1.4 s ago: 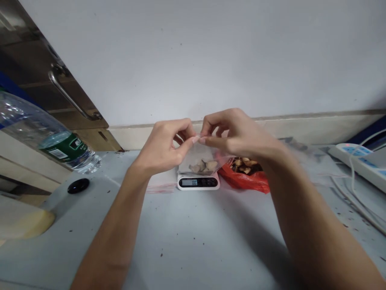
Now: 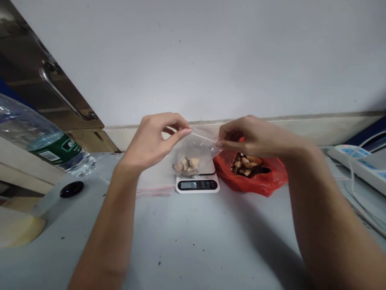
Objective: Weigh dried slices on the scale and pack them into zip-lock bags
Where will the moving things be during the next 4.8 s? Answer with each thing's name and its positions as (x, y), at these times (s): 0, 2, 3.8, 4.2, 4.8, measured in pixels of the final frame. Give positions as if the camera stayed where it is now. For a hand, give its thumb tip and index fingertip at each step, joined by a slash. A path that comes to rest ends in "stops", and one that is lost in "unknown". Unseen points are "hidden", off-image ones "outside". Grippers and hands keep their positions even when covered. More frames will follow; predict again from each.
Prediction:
clear zip-lock bag of dried slices: (194, 153) (294, 143) stops
handful of dried slices: hidden hidden (252, 155) (223, 156) (187, 156)
left hand: (192, 129)/(189, 137) (220, 170)/(227, 180) (214, 168)/(221, 166) (205, 164)/(212, 160) (168, 165)/(170, 154)

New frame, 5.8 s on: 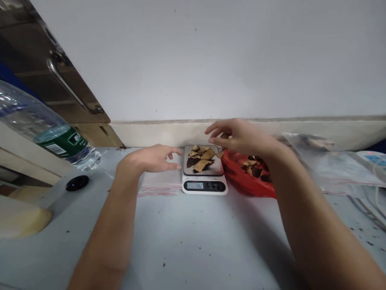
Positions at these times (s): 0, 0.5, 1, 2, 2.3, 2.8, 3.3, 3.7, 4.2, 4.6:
clear zip-lock bag: hidden hidden hidden hidden hidden hidden (159, 173) (173, 154) (181, 146) (171, 158)
left hand: (181, 167)/(181, 155) (173, 179)/(171, 167) (178, 176)/(174, 164) (193, 142)/(196, 148) (172, 165)/(171, 163) (167, 189)/(171, 173) (163, 167)/(166, 168) (176, 138)/(173, 129) (188, 163)/(188, 132) (176, 172)/(172, 149)
right hand: (208, 139)/(203, 137) (241, 150)/(241, 149) (214, 159)/(197, 153) (246, 148)/(241, 144) (220, 147)/(209, 145) (222, 153)/(206, 152) unknown

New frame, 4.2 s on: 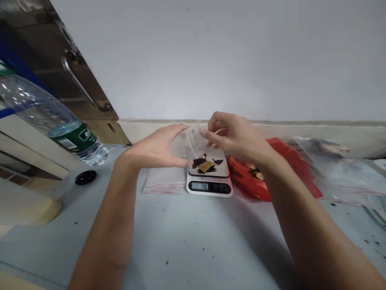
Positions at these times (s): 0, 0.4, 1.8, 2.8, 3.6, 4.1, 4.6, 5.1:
clear zip-lock bag: (188, 145) (177, 157) (189, 160) (182, 160) (181, 158) (206, 165) (217, 157) (223, 158)
handful of dried slices: (206, 164) (202, 158) (210, 157) (170, 170) (172, 168) (208, 180) (218, 173) (225, 166)
left hand: (195, 163)/(195, 132) (182, 171)/(178, 148) (199, 177)/(198, 156) (193, 171)/(191, 158) (194, 167)/(193, 153) (202, 155)/(203, 133) (205, 133)/(199, 136) (215, 139)/(211, 149)
right hand: (200, 136)/(206, 139) (200, 176)/(197, 142) (216, 161)/(201, 158) (217, 160)/(211, 161) (201, 149)/(193, 140) (209, 149)/(218, 151) (219, 140)/(235, 142) (208, 142)/(221, 150)

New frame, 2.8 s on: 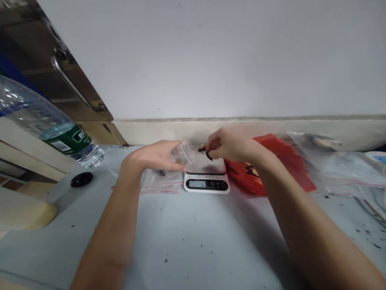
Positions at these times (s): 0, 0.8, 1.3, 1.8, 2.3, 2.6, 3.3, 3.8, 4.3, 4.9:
clear zip-lock bag: (178, 159) (177, 157) (201, 162) (209, 154) (215, 155) (210, 154) (204, 147) (216, 151) (341, 142) (324, 142)
handful of dried slices: (166, 169) (168, 167) (201, 177) (210, 170) (216, 162) (209, 163) (200, 160) (203, 161) (334, 137) (324, 137)
left hand: (189, 170)/(187, 157) (190, 166)/(189, 152) (197, 153)/(198, 132) (199, 131)/(194, 134) (209, 137)/(206, 147) (202, 134)/(199, 146) (190, 127)/(184, 136) (236, 125)/(222, 136) (278, 161)/(269, 159) (251, 168)/(235, 153)
right hand: (213, 157)/(207, 159) (197, 148)/(188, 138) (203, 147)/(212, 149) (213, 138)/(229, 140) (202, 140)/(216, 147) (206, 137)/(212, 147) (230, 137)/(226, 144) (239, 163)/(218, 141) (346, 154)/(318, 131) (251, 174)/(239, 155)

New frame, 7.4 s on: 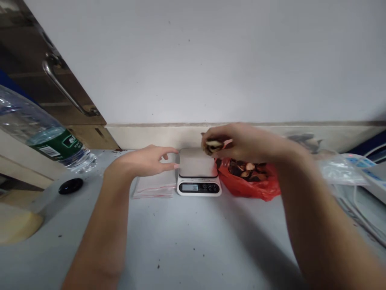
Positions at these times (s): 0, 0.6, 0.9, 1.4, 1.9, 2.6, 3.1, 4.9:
clear zip-lock bag: hidden hidden hidden hidden hidden (155, 174) (171, 156) (174, 160)
handful of dried slices: (212, 145) (198, 163) (201, 163) stops
single brown dried slice: hidden (181, 207) (181, 207) (181, 210) (190, 161) (191, 166) stops
left hand: (179, 164)/(175, 153) (175, 173)/(173, 166) (174, 189)/(176, 189) (179, 212)/(183, 207) (184, 163)/(192, 165) (151, 176)/(159, 174) (173, 144)/(163, 134) (179, 173)/(177, 148)
right hand: (216, 153)/(208, 154) (214, 160)/(193, 158) (224, 163)/(212, 162) (223, 158)/(215, 156) (231, 161)/(217, 160) (210, 146)/(207, 148) (176, 150)/(190, 159) (195, 159)/(200, 150)

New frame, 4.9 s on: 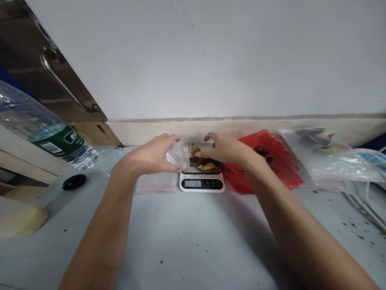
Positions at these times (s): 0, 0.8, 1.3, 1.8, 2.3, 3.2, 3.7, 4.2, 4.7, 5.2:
clear zip-lock bag: (176, 156) (175, 159) (180, 161) (184, 154) (170, 154) (178, 154) (204, 153) (202, 157) (205, 158) (200, 157)
handful of dried slices: (203, 162) (200, 157) (203, 157) (198, 157) (195, 153) (176, 168) (207, 165) (203, 171) (206, 170) (201, 169)
left hand: (182, 169)/(179, 143) (180, 172)/(179, 148) (185, 175)/(183, 149) (205, 168)/(197, 148) (180, 164)/(172, 148) (187, 157)/(189, 131) (194, 135)/(186, 135) (200, 131)/(197, 139) (204, 134)/(203, 141) (196, 130)/(190, 135)
right hand: (197, 155)/(202, 145) (205, 168)/(203, 159) (216, 159)/(206, 150) (195, 153)/(188, 156) (189, 166)/(187, 154) (201, 145)/(190, 142) (204, 137)/(217, 139) (198, 135)/(203, 141) (189, 137)/(205, 145) (196, 136)/(210, 142)

